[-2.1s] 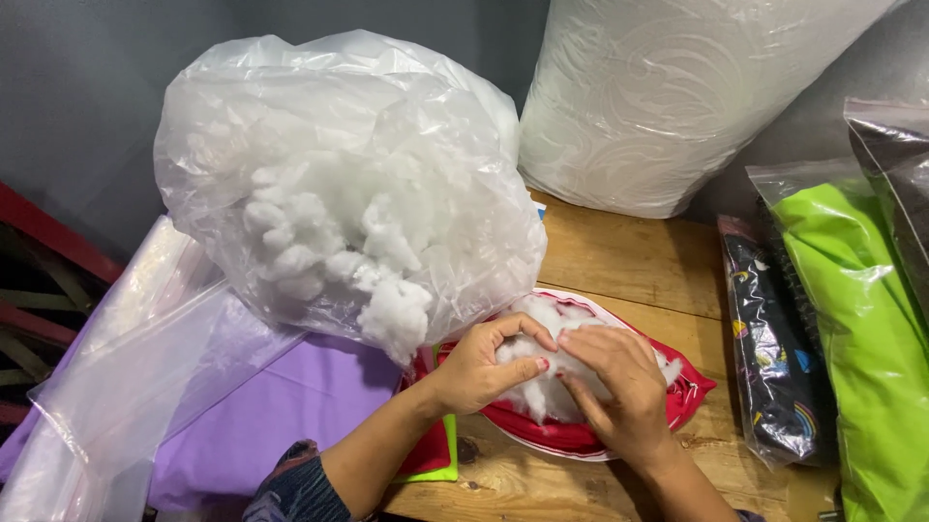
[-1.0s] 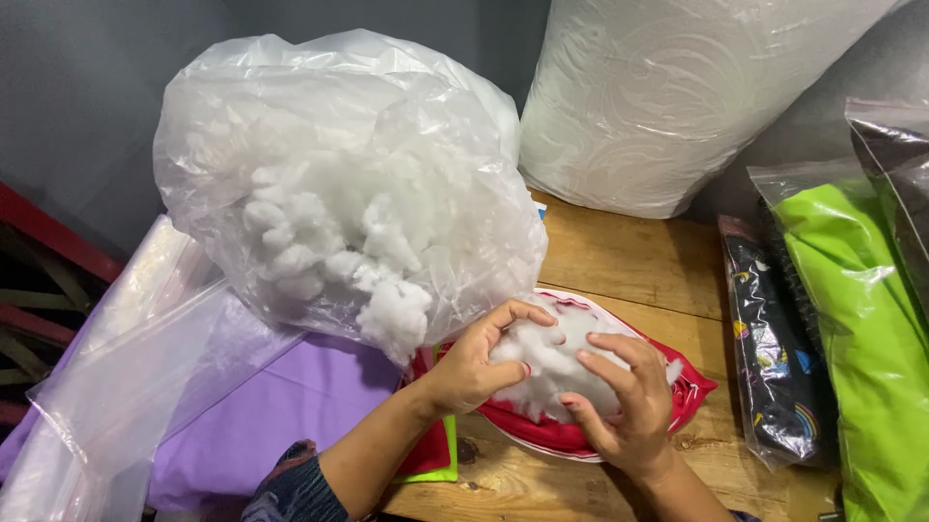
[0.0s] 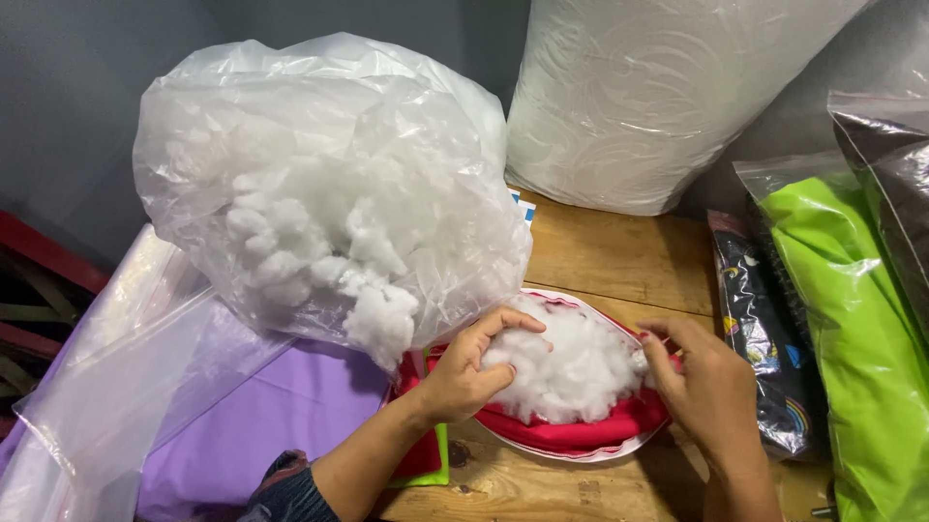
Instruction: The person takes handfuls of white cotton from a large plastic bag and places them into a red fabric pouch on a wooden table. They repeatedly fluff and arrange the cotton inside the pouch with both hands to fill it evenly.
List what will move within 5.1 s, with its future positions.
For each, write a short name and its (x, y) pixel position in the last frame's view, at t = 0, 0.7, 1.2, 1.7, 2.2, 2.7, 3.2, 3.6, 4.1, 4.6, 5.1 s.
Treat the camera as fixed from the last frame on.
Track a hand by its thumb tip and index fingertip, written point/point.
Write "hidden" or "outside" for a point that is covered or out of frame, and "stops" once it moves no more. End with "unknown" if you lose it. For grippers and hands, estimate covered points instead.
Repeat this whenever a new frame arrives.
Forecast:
left hand: (506, 368)/(538, 330) (527, 371)/(533, 324) (493, 371)/(519, 312) (520, 388)/(542, 327) (535, 365)/(528, 353) (508, 347)/(512, 322) (518, 349)/(521, 329) (535, 365)/(529, 360) (538, 371)/(569, 335) (516, 366)/(515, 359) (549, 359)/(547, 309)
right hand: (646, 344)/(638, 330) (613, 361)/(624, 345) (602, 360)/(602, 353) (559, 388)/(558, 362) (641, 360)/(652, 359) (709, 344)/(687, 333) (647, 341)/(634, 322) (589, 381)/(587, 374) (576, 370)/(566, 324) (575, 391)/(565, 353) (564, 351)/(560, 308)

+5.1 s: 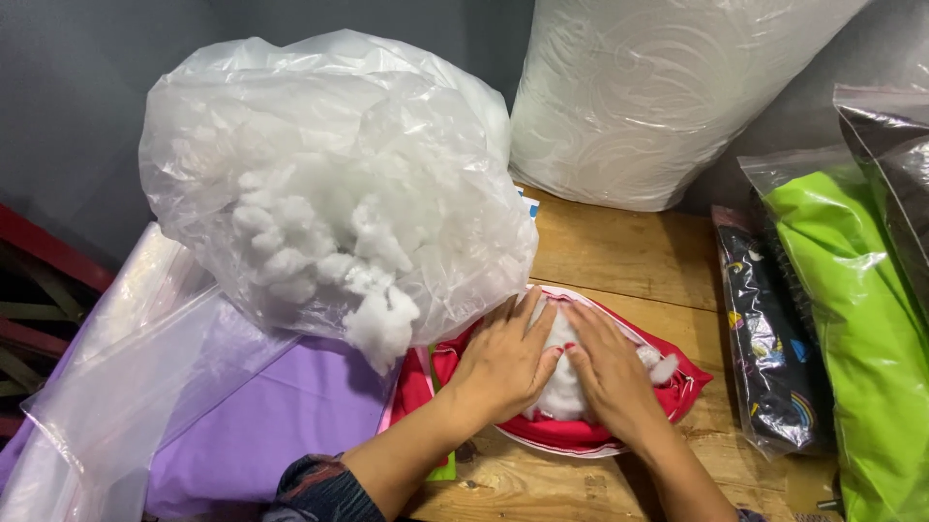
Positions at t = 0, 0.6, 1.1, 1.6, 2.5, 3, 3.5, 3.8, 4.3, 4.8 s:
white cotton stuffing: (562, 365) (558, 359) (559, 359) (555, 348) (562, 369) (561, 362) (561, 362) (561, 362) (561, 362) (569, 359)
white cotton clump: (382, 322) (382, 322) (382, 322) (382, 322) (382, 322) (391, 316) (574, 298) (578, 287) (546, 272) (589, 306)
left hand: (556, 355)/(554, 305) (542, 355)/(541, 317) (550, 377)/(543, 334) (552, 376)/(550, 340) (546, 384)/(552, 350) (380, 344)/(388, 293) (537, 307)/(568, 265) (602, 319)/(609, 223) (542, 272)/(578, 227) (566, 337)/(605, 279)
right hand: (571, 347)/(567, 305) (561, 357)/(572, 310) (577, 369)/(592, 322) (571, 357)/(579, 325) (566, 358)/(578, 310) (403, 349)/(383, 311) (598, 318)/(590, 289) (585, 306)/(583, 282) (695, 291)/(679, 281) (623, 333)/(626, 281)

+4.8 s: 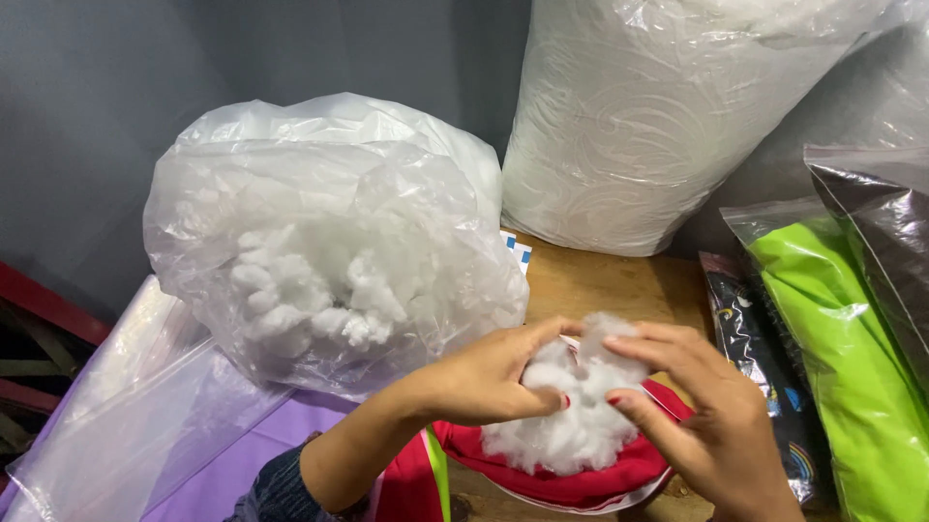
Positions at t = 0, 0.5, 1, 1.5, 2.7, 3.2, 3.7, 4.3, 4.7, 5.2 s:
left hand: (556, 399)/(592, 338) (553, 392)/(581, 371) (511, 406)/(540, 380) (498, 408)/(510, 417) (583, 414)/(601, 355) (520, 380)/(559, 360) (527, 373)/(569, 352) (553, 401)/(570, 378) (504, 372)/(522, 367) (543, 384)/(540, 355)
right hand: (610, 397)/(611, 345) (691, 349)/(686, 350) (572, 392)/(590, 388) (639, 406)/(621, 399) (621, 408)/(604, 388) (604, 400)/(609, 388) (621, 399)/(610, 372) (611, 395)/(602, 395) (670, 398)/(668, 403) (593, 414)/(590, 386)

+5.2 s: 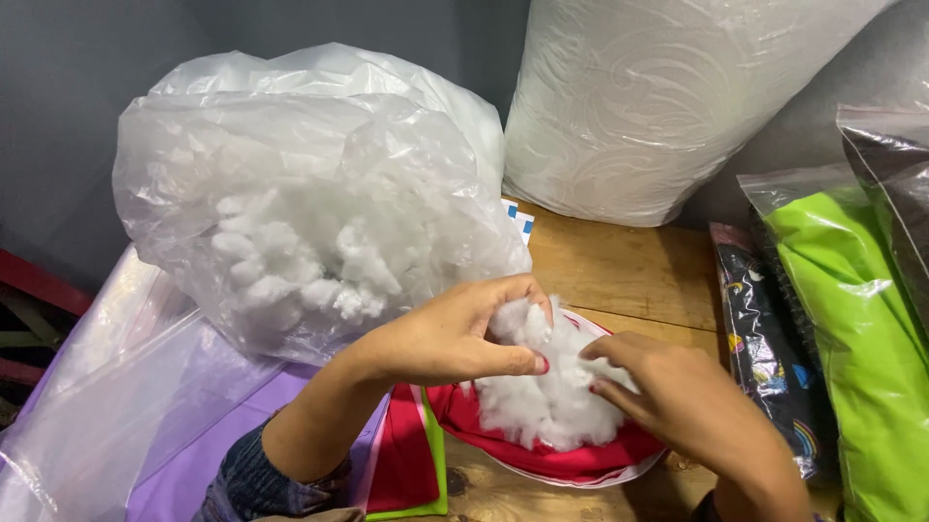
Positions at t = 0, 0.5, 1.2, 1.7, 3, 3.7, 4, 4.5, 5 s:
white cotton stuffing: (552, 386) (545, 395) (558, 394) (556, 386) (559, 394) (561, 402) (563, 381) (569, 395) (557, 373)
left hand: (547, 365)/(544, 334) (543, 341)/(548, 329) (573, 377)/(552, 344) (533, 342)/(532, 326) (557, 354)/(563, 334) (554, 363)/(566, 344) (526, 387)/(529, 393) (557, 376)/(542, 358) (543, 411)/(545, 363)
right hand: (595, 393)/(594, 364) (584, 386)/(577, 377) (613, 363)/(609, 352) (640, 361)/(625, 342) (612, 370)/(609, 366) (595, 403)/(572, 372) (575, 436)/(570, 418) (595, 389)/(582, 348) (554, 418)/(558, 367)

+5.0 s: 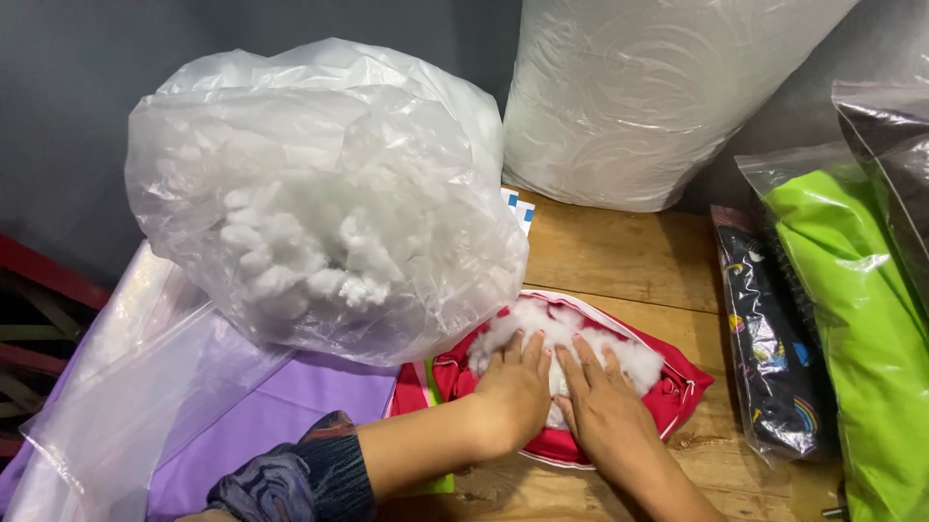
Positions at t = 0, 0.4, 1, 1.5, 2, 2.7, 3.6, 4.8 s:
white cotton stuffing: (560, 357) (571, 375) (553, 392) (534, 390) (534, 390) (534, 390) (557, 373) (568, 380)
small white cotton tuft: hidden hidden hidden hidden (320, 274) (559, 273) (645, 329) (619, 340)
left hand: (547, 395)/(549, 349) (561, 398)/(568, 358) (539, 386)/(544, 340) (296, 286)/(266, 220) (329, 266)/(329, 238) (493, 247)/(499, 236) (558, 321)/(553, 318) (546, 374)/(543, 353)
right hand: (558, 401)/(561, 351) (582, 403)/(579, 347) (566, 385)/(569, 328) (336, 317)/(315, 258) (323, 314)/(320, 206) (559, 283)/(560, 251) (627, 349)/(606, 312) (595, 372)/(577, 323)

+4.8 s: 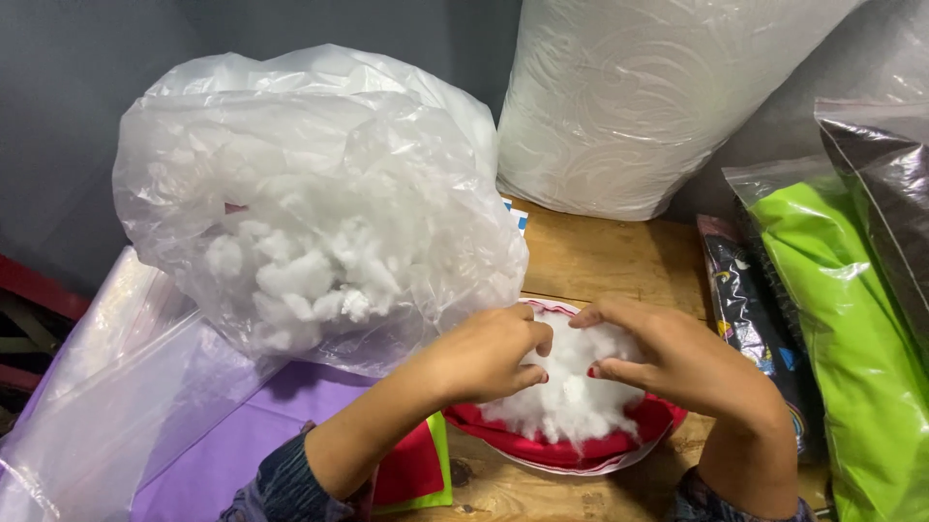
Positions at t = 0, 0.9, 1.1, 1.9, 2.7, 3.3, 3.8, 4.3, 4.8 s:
white cotton stuffing: (566, 383) (570, 383) (569, 383) (578, 384) (592, 380) (580, 396) (571, 392) stops
small white cotton tuft: (615, 342) (643, 327) (679, 308) (623, 311) (616, 324) (653, 341) (649, 335) (730, 328) (638, 332)
left hand: (543, 378)/(539, 357) (560, 322)/(552, 326) (556, 316)/(547, 321) (545, 362)/(558, 330) (569, 386)/(545, 367) (584, 353)/(587, 305) (586, 342)/(593, 311) (569, 336)/(572, 316) (588, 345)/(581, 310)
right hand: (593, 374)/(574, 326) (626, 343)/(602, 318) (657, 316)/(634, 307) (605, 320)/(606, 305) (599, 339)/(605, 328) (620, 351)/(589, 305) (609, 350)/(609, 339) (678, 341)/(682, 320) (604, 341)/(605, 336)

